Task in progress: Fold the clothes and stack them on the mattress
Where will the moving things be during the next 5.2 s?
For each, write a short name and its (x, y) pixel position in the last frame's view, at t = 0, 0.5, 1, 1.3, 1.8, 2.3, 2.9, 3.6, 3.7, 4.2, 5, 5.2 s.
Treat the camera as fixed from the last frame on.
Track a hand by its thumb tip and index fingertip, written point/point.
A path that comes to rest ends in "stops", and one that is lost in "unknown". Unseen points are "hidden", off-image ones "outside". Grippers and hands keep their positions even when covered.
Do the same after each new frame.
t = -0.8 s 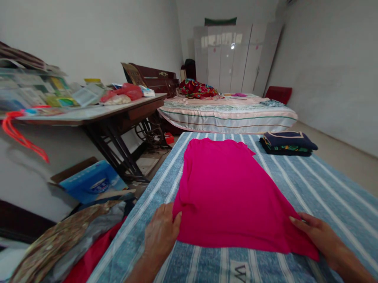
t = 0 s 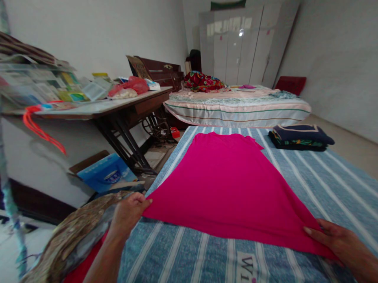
left hand: (152, 199)/(145, 205) (164, 204)/(158, 198) (162, 191)/(157, 187) (161, 188)/(157, 186) (154, 201)/(149, 199) (198, 221)/(197, 208) (213, 224)/(219, 223) (217, 221)/(219, 221) (217, 220)/(218, 221) (218, 216)/(217, 220) (212, 233)/(218, 233) (213, 233)/(218, 234)

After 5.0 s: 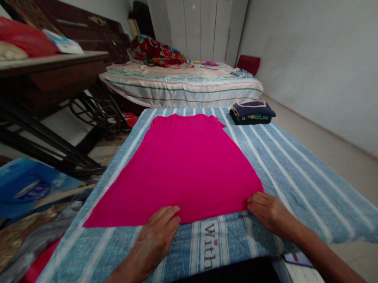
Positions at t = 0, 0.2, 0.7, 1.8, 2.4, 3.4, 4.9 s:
pink t-shirt: (185, 167) (184, 168) (185, 168) (182, 165) (184, 165) (182, 164) (193, 147)
left hand: (174, 224)/(181, 221) (175, 224)/(181, 222) (174, 224)/(181, 222) (248, 200)/(244, 183) (248, 201)/(244, 182) (233, 175)/(230, 166) (204, 116)/(205, 116)
right hand: (250, 208)/(246, 212) (251, 207)/(242, 204) (256, 209)/(248, 209) (268, 187)/(263, 189) (257, 182)/(260, 183) unknown

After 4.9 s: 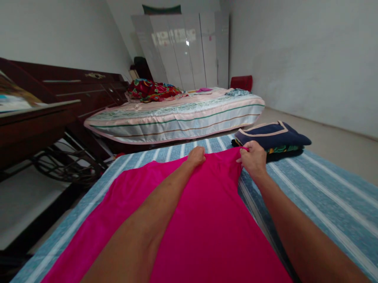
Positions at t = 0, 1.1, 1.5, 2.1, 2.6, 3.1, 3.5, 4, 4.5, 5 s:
pink t-shirt: (186, 224) (188, 229) (188, 229) (189, 229) (186, 232) (192, 235) (190, 232) (191, 227) stops
left hand: (201, 156)/(204, 155) (197, 153)/(198, 150) (203, 157)/(204, 155) (212, 154)/(214, 152) (215, 161)/(214, 160) (218, 162)/(215, 159) stops
right hand: (242, 150)/(241, 149) (241, 158)/(242, 156) (242, 159)/(239, 154) (242, 155)/(240, 151) (244, 155)/(243, 149) (246, 152)/(247, 148) (243, 171)/(254, 179) (253, 171)/(255, 174) (253, 173)/(259, 180) (245, 168)/(251, 170)

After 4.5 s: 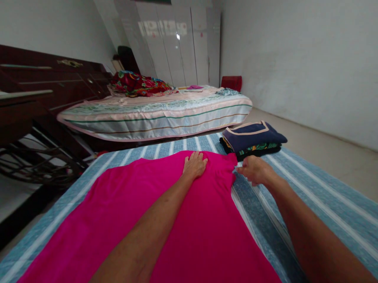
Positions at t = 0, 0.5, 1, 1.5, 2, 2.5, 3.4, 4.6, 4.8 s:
pink t-shirt: (180, 224) (180, 223) (180, 224) (176, 239) (174, 237) (175, 236) (177, 238) (172, 246) (170, 246)
left hand: (206, 159)/(204, 156) (207, 159)/(204, 156) (207, 159)/(204, 156) (203, 159)/(201, 155) (125, 175)/(121, 176) (119, 175)/(119, 173) (136, 172)/(141, 168) (122, 196)/(123, 188) (112, 209)/(115, 196)
right hand: (238, 170)/(242, 176) (231, 165)/(235, 167) (239, 171)/(239, 170) (212, 194)/(214, 176) stops

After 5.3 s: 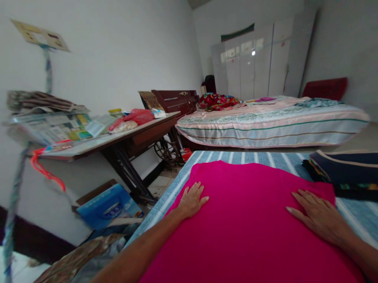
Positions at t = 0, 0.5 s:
pink t-shirt: (239, 232) (240, 242)
left hand: (207, 199)/(203, 188) (196, 206)/(194, 196)

